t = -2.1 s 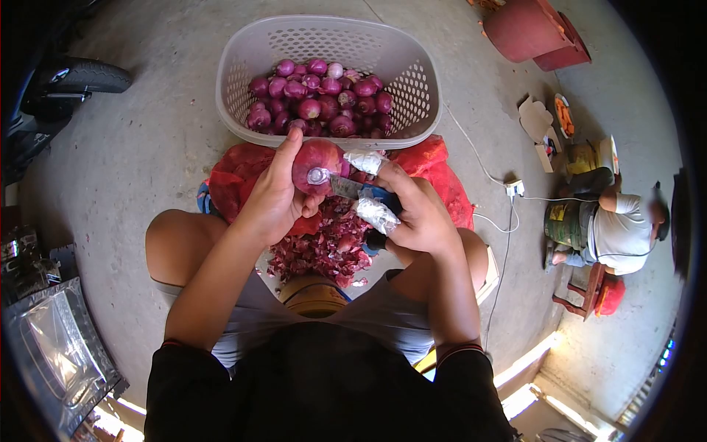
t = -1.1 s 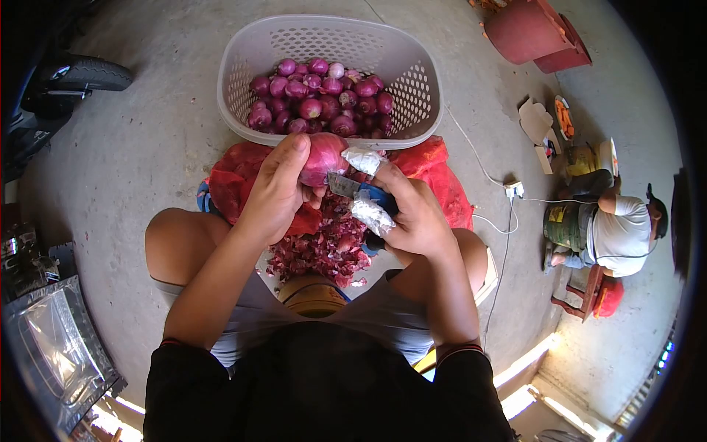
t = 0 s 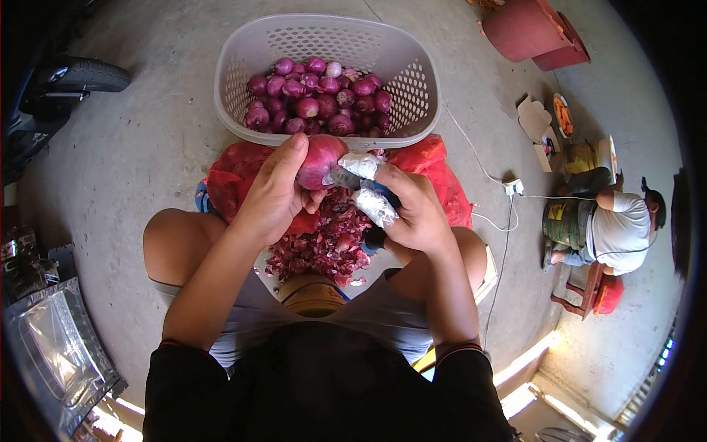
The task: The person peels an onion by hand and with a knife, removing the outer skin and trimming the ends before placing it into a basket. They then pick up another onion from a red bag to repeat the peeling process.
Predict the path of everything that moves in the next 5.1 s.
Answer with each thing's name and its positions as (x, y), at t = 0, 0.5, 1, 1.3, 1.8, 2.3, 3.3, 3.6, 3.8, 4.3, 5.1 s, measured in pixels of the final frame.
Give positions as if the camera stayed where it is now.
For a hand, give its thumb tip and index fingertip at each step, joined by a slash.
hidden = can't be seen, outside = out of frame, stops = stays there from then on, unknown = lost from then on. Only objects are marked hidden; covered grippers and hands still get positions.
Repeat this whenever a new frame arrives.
red onion: (321, 161) (320, 164) (320, 164) (320, 163) (319, 163) (319, 165) (323, 176) (324, 179) (325, 180) (327, 186) (328, 189)
small knife with blue handle: (361, 183) (373, 174) (364, 189) (361, 188) (361, 189) (365, 185) (371, 196) (371, 196) (369, 190) (389, 171) (387, 173)
left hand: (290, 131)/(333, 149) (290, 130)/(333, 157) (287, 127)/(332, 155) (286, 126)/(331, 153) (285, 123)/(333, 151) (288, 127)/(334, 155) (296, 135)/(339, 171) (300, 135)/(337, 171) (303, 135)/(336, 170) (305, 142)/(340, 176) (305, 145)/(341, 178)
right hand: (371, 210)/(359, 170) (374, 201)/(370, 158) (372, 216)/(360, 164) (368, 213)/(360, 164) (377, 215)/(359, 164) (369, 209)/(360, 164) (374, 220)/(369, 163) (375, 219)/(365, 171) (370, 213)/(359, 173) (382, 192)/(383, 142) (380, 198)/(374, 155)

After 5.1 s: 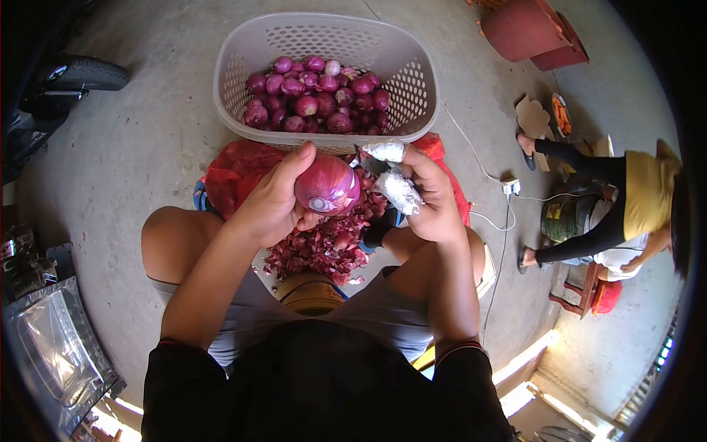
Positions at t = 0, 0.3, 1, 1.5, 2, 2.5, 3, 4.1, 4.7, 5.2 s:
red onion: (327, 185) (324, 190) (332, 160) (331, 154) (325, 154) (331, 164) (339, 172) (315, 151) stops
small knife with blue handle: (386, 169) (389, 161) (379, 190) (379, 185) (388, 173) (382, 180) (380, 185) (369, 168) (363, 163) (367, 169)
left hand: (304, 140)/(340, 174) (300, 142)/(348, 178) (321, 169)/(329, 124) (327, 172)/(326, 120) (310, 172)/(321, 113) (313, 190)/(333, 119) (315, 193)/(347, 131) (329, 176)/(314, 116) (326, 176)/(319, 122) (328, 176)/(316, 116)
right hand: (379, 194)/(373, 151) (387, 182)/(384, 141) (380, 213)/(381, 156) (383, 209)/(382, 154) (380, 198)/(381, 162) (362, 199)/(376, 174) (361, 206)/(363, 181) (385, 198)/(373, 156) (379, 203)/(368, 164) (380, 194)/(374, 154)

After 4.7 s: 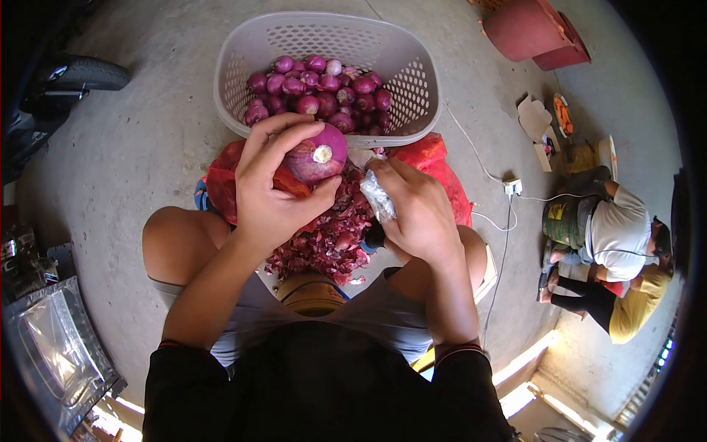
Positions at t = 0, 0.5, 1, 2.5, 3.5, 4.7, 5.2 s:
small knife with blue handle: (365, 165) (369, 170) (373, 176) (371, 176) (377, 176) (376, 173) (393, 171)
right hand: (381, 205)/(369, 165) (382, 196)/(376, 156) (381, 203)/(381, 166) (381, 201)/(369, 162) (375, 199)/(371, 154) (372, 199)/(367, 158) (378, 191)/(385, 140)

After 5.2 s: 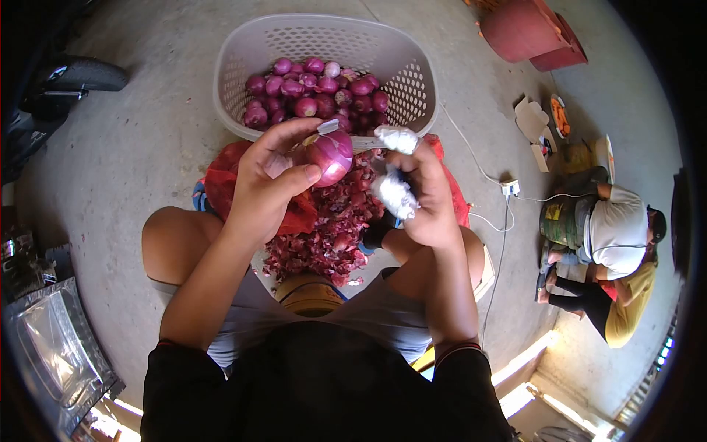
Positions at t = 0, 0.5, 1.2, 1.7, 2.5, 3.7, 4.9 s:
small knife with blue handle: (390, 170) (372, 170) (369, 168) (361, 160) (363, 167) (356, 169) (368, 164)
left hand: (318, 171)/(316, 121) (328, 178)/(320, 122) (337, 196)/(334, 122) (327, 171)/(317, 121) (326, 164)/(310, 123) (284, 136)/(317, 115) (330, 169)/(316, 115)
right hand: (375, 190)/(382, 139) (366, 195)/(366, 154) (362, 188)/(358, 146) (357, 176)/(354, 138) (353, 179)/(354, 150) (352, 190)/(360, 147) (358, 183)/(361, 146)

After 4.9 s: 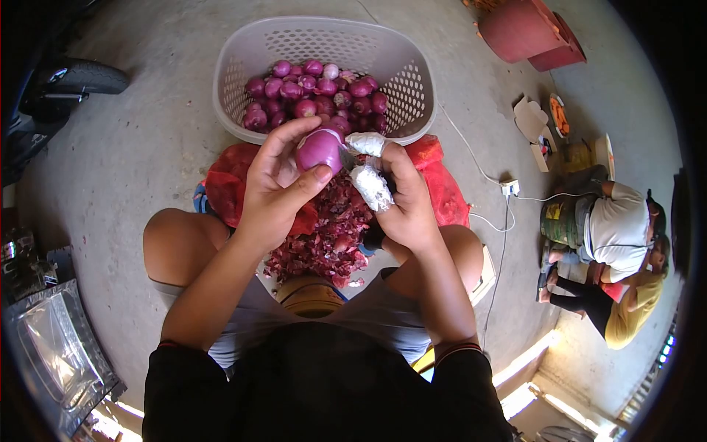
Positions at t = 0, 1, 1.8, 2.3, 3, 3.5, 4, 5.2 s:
red onion: (320, 152) (325, 159) (317, 160) (297, 147) (316, 176) (305, 155) (298, 149) (292, 136)
small knife with blue handle: (366, 165) (371, 165) (375, 141) (366, 168) (362, 181) (353, 175) (337, 177) (339, 170)
left hand: (329, 170)/(314, 116) (328, 178)/(322, 123) (315, 186)/(318, 122) (274, 155)/(296, 111) (320, 201)/(333, 147) (300, 174)/(303, 122) (277, 150)/(285, 122) (262, 128)/(298, 105)
right hand: (357, 183)/(359, 147) (355, 185)/(361, 145) (374, 161)/(376, 128) (365, 183)/(367, 152) (380, 209)/(363, 173) (371, 204)/(356, 166) (340, 191)/(329, 170) (345, 184)/(333, 167)

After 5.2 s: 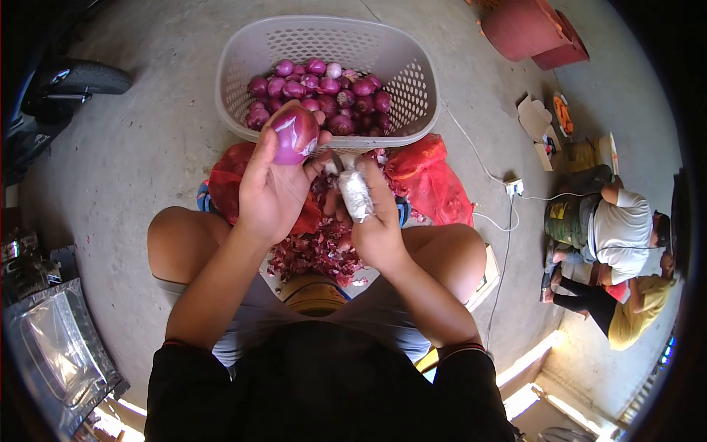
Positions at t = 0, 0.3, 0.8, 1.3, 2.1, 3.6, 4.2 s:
red onion: (293, 135) (303, 138) (314, 147) (318, 149) (320, 151) (323, 169) (317, 152)
small knife with blue handle: (340, 169) (343, 180) (355, 169) (351, 178) (367, 167) (369, 174) (379, 162)
left hand: (263, 128)/(299, 104) (272, 129)/(307, 108) (287, 136)/(321, 119) (287, 137)/(325, 122) (287, 141)/(326, 127) (326, 167)/(332, 145) (333, 178)/(317, 113)
right hand: (346, 183)/(334, 166) (338, 204)/(351, 154) (344, 192)/(347, 153) (342, 199)/(347, 163) (350, 189)/(361, 148) (360, 198)/(359, 156) (382, 182)/(391, 130)

